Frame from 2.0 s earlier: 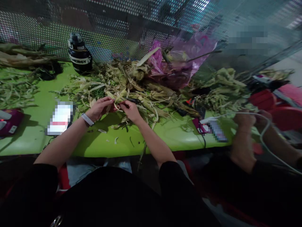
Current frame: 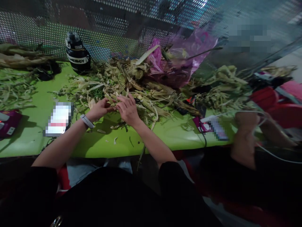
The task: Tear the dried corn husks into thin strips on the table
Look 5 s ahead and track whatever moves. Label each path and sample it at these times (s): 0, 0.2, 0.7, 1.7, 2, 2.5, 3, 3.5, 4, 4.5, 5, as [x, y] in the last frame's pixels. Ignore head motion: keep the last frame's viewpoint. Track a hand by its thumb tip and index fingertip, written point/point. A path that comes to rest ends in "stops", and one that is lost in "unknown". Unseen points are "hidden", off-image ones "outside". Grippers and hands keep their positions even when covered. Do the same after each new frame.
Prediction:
left hand: [117, 110]/[115, 104] [115, 109]/[114, 101] [115, 107]/[115, 101] [113, 113]/[116, 109] [114, 108]/[115, 100] [116, 106]/[116, 101] [114, 102]/[110, 102] [116, 107]/[118, 104] [116, 108]/[116, 103] [112, 104]/[111, 101] [116, 107]/[116, 101]
right hand: [116, 107]/[115, 108] [116, 106]/[116, 108] [117, 104]/[118, 105] [115, 107]/[115, 109] [117, 104]/[119, 106] [118, 103]/[121, 102] [117, 109]/[112, 104] [118, 105]/[118, 106] [117, 104]/[119, 107] [120, 108]/[118, 102] [117, 106]/[118, 107]

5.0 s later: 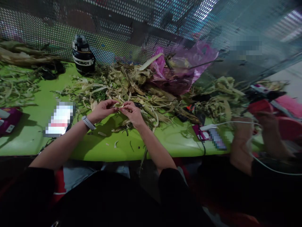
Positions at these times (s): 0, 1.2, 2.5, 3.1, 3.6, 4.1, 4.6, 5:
pale knotted corn husk strip: [119, 107] [120, 107] [121, 105] [119, 105] [120, 106] [122, 108] [124, 114] [124, 118]
left hand: [120, 110]/[120, 104] [121, 112]/[122, 105] [121, 111]/[121, 104] [119, 110]/[118, 103] [121, 112]/[121, 107] [123, 114]/[123, 109] [123, 118]/[126, 116] [123, 122]/[124, 122]
right hand: [120, 109]/[121, 111] [121, 109]/[123, 111] [122, 106]/[124, 109] [121, 107]/[124, 107] [120, 108]/[125, 105] [123, 108]/[127, 105] [121, 107]/[128, 113] [122, 108]/[129, 114]

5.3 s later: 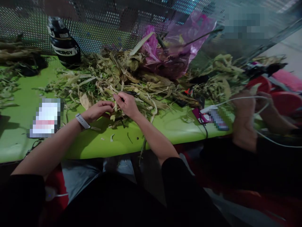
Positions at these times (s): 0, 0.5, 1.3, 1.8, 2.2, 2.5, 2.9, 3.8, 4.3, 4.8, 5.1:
pale knotted corn husk strip: [115, 105] [112, 98] [112, 98] [116, 104] [109, 94] [108, 94] [110, 97] [115, 102] [116, 99] [113, 99] [113, 100]
left hand: [114, 110]/[115, 110] [115, 100]/[109, 106] [114, 100]/[109, 101] [116, 106]/[116, 106] [110, 98]/[108, 94] [109, 96]/[106, 93] [112, 99]/[109, 100] [119, 110]/[115, 113] [114, 102]/[115, 98] [113, 102]/[110, 98] [112, 102]/[110, 98]
right hand: [113, 95]/[121, 103] [114, 93]/[117, 105] [113, 97]/[117, 103] [117, 94]/[119, 100] [110, 97]/[112, 106] [109, 99]/[111, 106] [113, 100]/[115, 104] [113, 95]/[115, 99] [119, 90]/[127, 100] [111, 98]/[119, 97] [113, 102]/[117, 97]

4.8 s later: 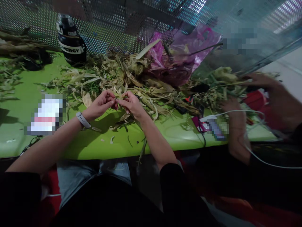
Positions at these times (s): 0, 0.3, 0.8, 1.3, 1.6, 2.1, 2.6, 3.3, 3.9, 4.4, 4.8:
left hand: [117, 103]/[114, 99] [117, 104]/[114, 99] [117, 102]/[114, 99] [113, 101]/[111, 97] [115, 107]/[116, 103] [119, 109]/[118, 107] [120, 108]/[116, 106] [120, 104]/[120, 106] [114, 97]/[115, 99] [115, 100]/[113, 100] [115, 102]/[112, 99]
right hand: [115, 100]/[122, 98] [117, 103]/[121, 99] [117, 104]/[118, 101] [119, 104]/[120, 103] [115, 105]/[115, 100] [116, 101]/[114, 93] [121, 97]/[120, 91] [119, 96]/[115, 98] [128, 90]/[127, 97] [114, 105]/[116, 110] [115, 105]/[120, 110]

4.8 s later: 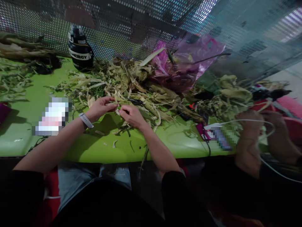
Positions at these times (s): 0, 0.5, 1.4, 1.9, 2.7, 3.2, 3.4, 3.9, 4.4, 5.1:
pale knotted corn husk strip: [118, 106] [120, 105] [117, 110] [123, 106] [116, 105] [119, 106] [120, 107] [117, 101] [118, 96] [118, 98]
right hand: [120, 109]/[124, 115] [121, 103]/[124, 102] [118, 108]/[116, 107] [131, 96]/[129, 101] [118, 109]/[121, 117] [124, 101]/[126, 112] [126, 100]/[127, 110] [117, 107]/[117, 106] [121, 100]/[121, 103] [123, 102]/[121, 108]

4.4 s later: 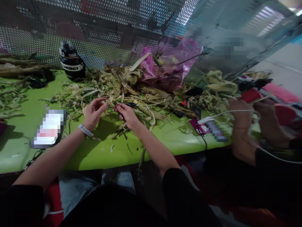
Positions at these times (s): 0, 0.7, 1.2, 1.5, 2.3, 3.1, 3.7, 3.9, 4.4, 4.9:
pale knotted corn husk strip: [111, 103] [111, 104] [114, 109] [114, 105] [111, 103] [105, 98] [103, 98] [103, 98] [107, 104] [107, 105]
black scissors: [129, 105] [129, 105] [129, 105] [129, 106] [130, 107] [116, 114] [114, 111] [114, 110] [116, 112] [116, 113]
left hand: [107, 105]/[105, 101] [107, 102]/[108, 107] [112, 109]/[113, 107] [112, 107]/[110, 105] [110, 105]/[108, 105] [104, 101]/[101, 98] [101, 100]/[98, 98] [101, 100]/[98, 99] [107, 104]/[104, 103] [107, 104]/[105, 102]
right hand: [114, 106]/[115, 109] [115, 108]/[115, 114] [114, 109]/[117, 114] [120, 101]/[120, 108] [131, 112]/[133, 106] [115, 120]/[113, 111] [110, 116]/[111, 111] stops

